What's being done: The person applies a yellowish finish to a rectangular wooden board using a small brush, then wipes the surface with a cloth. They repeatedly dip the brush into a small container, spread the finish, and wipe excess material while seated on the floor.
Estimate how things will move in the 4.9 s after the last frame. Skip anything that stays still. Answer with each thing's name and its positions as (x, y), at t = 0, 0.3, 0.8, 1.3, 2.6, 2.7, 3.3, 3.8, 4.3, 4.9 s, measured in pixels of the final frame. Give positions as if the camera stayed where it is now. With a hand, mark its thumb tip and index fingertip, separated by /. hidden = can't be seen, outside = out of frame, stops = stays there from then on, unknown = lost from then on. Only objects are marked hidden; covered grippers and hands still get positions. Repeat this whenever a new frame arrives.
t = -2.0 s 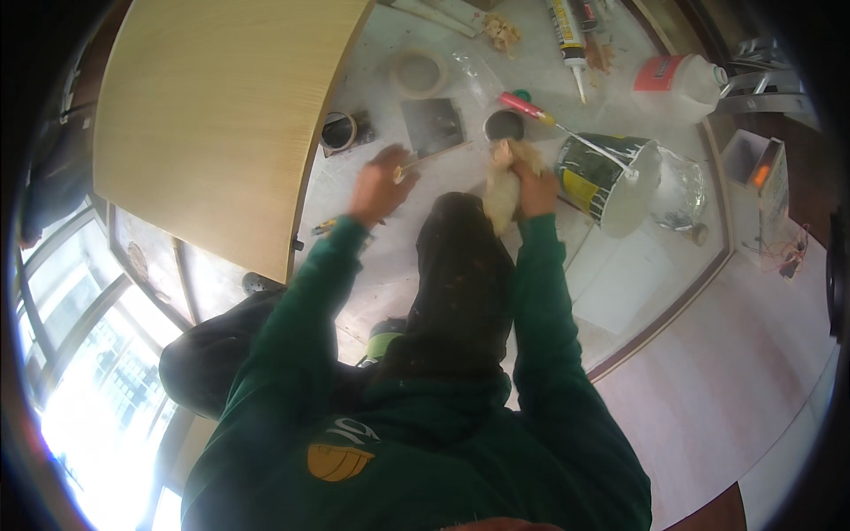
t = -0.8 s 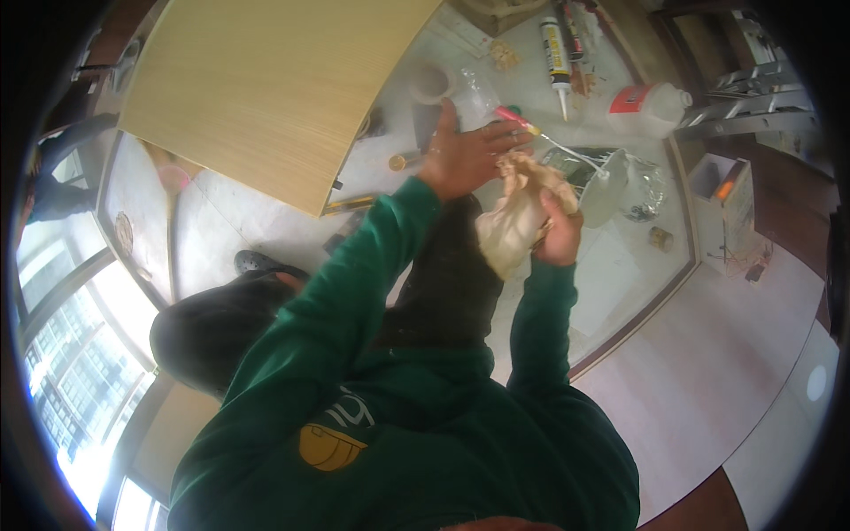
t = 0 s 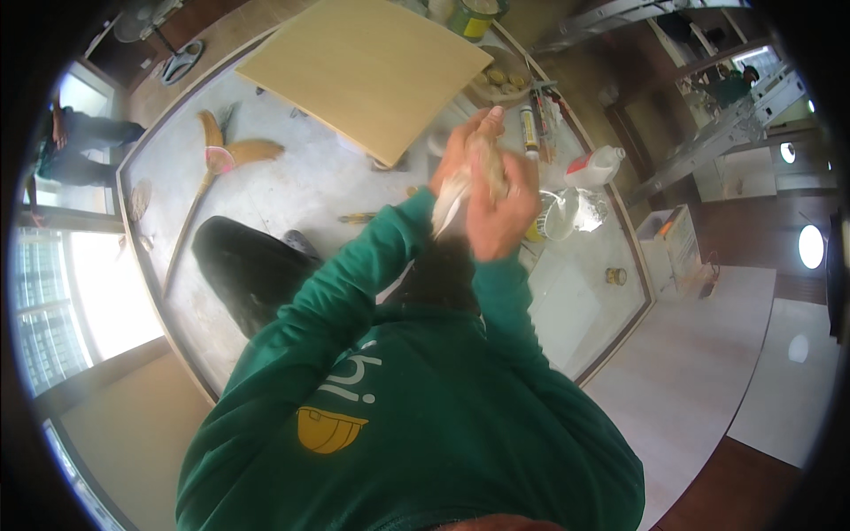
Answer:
stained beige cloth: (471, 179) (459, 172) (443, 229) (399, 194) (403, 176) (383, 147) (390, 217) (396, 244) (409, 266) (464, 249)
left hand: (490, 115)/(500, 128) (473, 120)/(478, 113) (413, 86)/(428, 92) (418, 127)/(424, 106) (315, 99)/(328, 82) (358, 124)/(355, 95) (376, 202)/(378, 201) (384, 232)/(382, 237) (408, 232)/(404, 232) (442, 209)/(447, 234)
right hand: (475, 160)/(487, 145) (456, 158)/(471, 149) (443, 195)/(444, 184) (377, 149)/(394, 146) (410, 146)/(406, 129) (388, 119)/(385, 99) (399, 170)/(388, 162) (419, 202)/(404, 207) (423, 222)/(394, 227) (467, 210)/(469, 209)

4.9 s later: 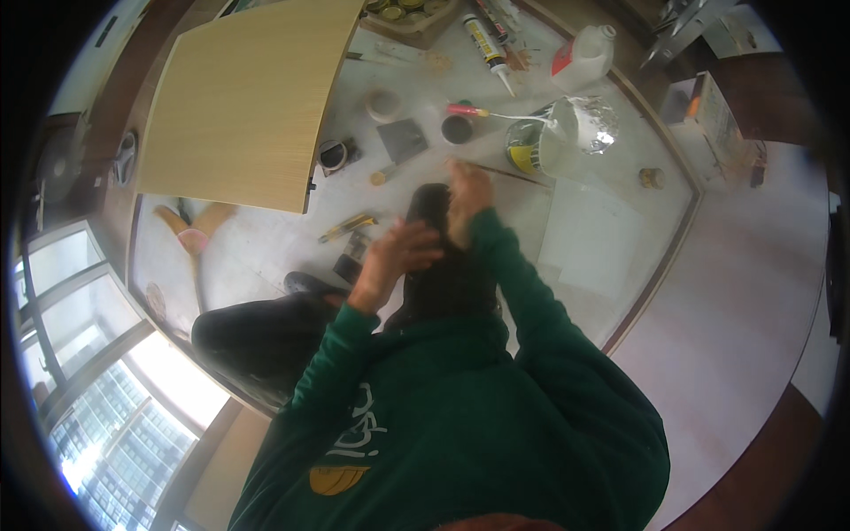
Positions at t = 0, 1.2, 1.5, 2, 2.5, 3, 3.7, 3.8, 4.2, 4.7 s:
stained beige cloth: (458, 219) (465, 183) (507, 208) (577, 217) (574, 207) (558, 209) (489, 246) (476, 252) (473, 257) (506, 246)
small round can with dark interior: (457, 130) (454, 140) (491, 159) (577, 173) (574, 164) (565, 158) (437, 163) (439, 155) (459, 145) (459, 143)
left hand: (394, 216)/(423, 225) (365, 279)/(371, 284) (376, 264)/(381, 267) (360, 265)/(367, 263) (361, 265)/(367, 262) (387, 253)/(394, 246) (420, 166)/(423, 164) (424, 161)/(424, 156) (445, 151)/(437, 144) (466, 114)/(450, 104)
right hand: (444, 174)/(448, 169) (466, 143)/(471, 143) (512, 163)/(512, 160) (588, 172)/(597, 181) (583, 155)/(599, 169) (581, 169)/(582, 164) (490, 192)/(491, 190) (480, 202)/(479, 203) (488, 212)/(480, 212) (518, 221)/(510, 220)

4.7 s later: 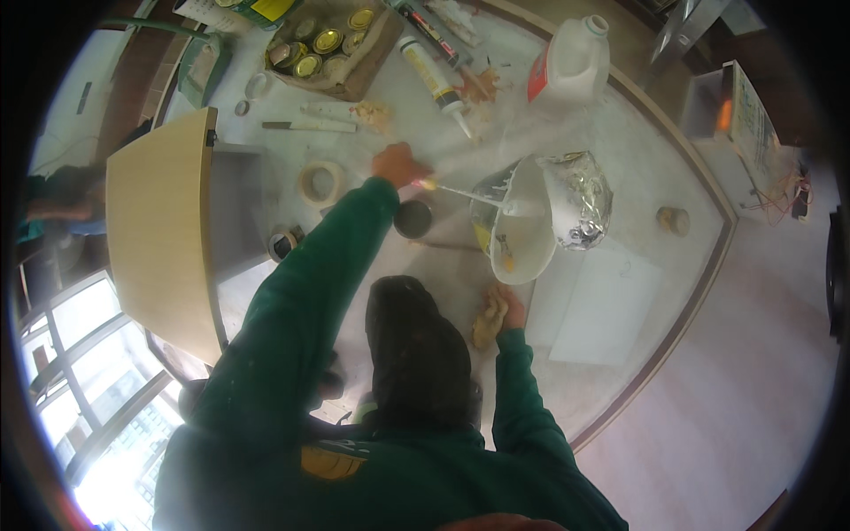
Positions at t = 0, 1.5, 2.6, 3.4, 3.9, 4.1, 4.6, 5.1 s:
stained beige cloth: (489, 319) (471, 322) (473, 340) (474, 331) (475, 332) (476, 328) (488, 313) (370, 414)
crumpled whitish wrapper: (456, 19) hidden (455, 18) (489, 125) stops
left hand: (424, 171)/(405, 159) (575, 28)/(573, 21) (451, 25)/(463, 16) (456, 83)/(466, 68) (464, 90)/(476, 91) (463, 91)/(478, 85) (329, 287)/(364, 281) (197, 407)/(260, 368)
right hand: (502, 289)/(494, 286) (483, 292)/(477, 290) (488, 301)/(483, 308) (489, 297)/(484, 301) (488, 301)/(487, 301) (487, 300)/(487, 300) (503, 279)/(493, 276) (358, 405)/(345, 372)

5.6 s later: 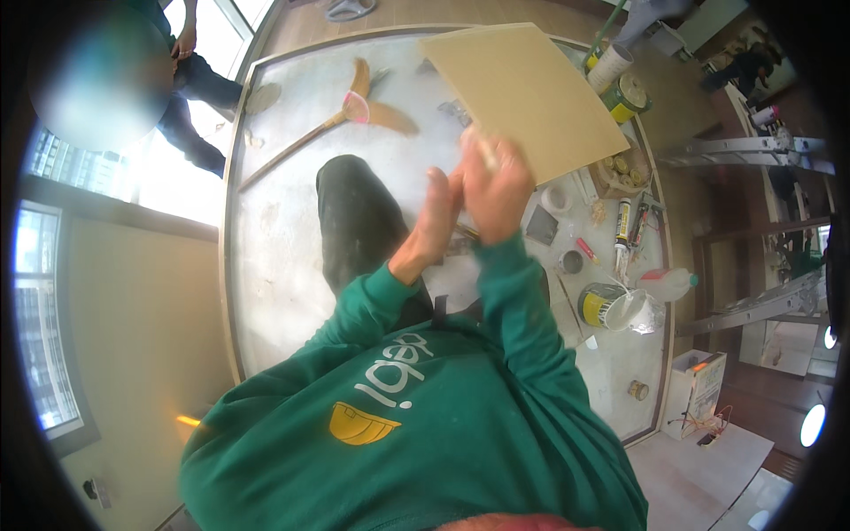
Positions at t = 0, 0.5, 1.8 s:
stained beige cloth: (485, 150) (405, 183) (417, 113)
left hand: (422, 155)/(485, 144) (306, 137)/(416, 111) (352, 142)/(416, 108)
right hand: (464, 142)/(475, 138) (404, 162)/(411, 161) (392, 119)/(404, 125)

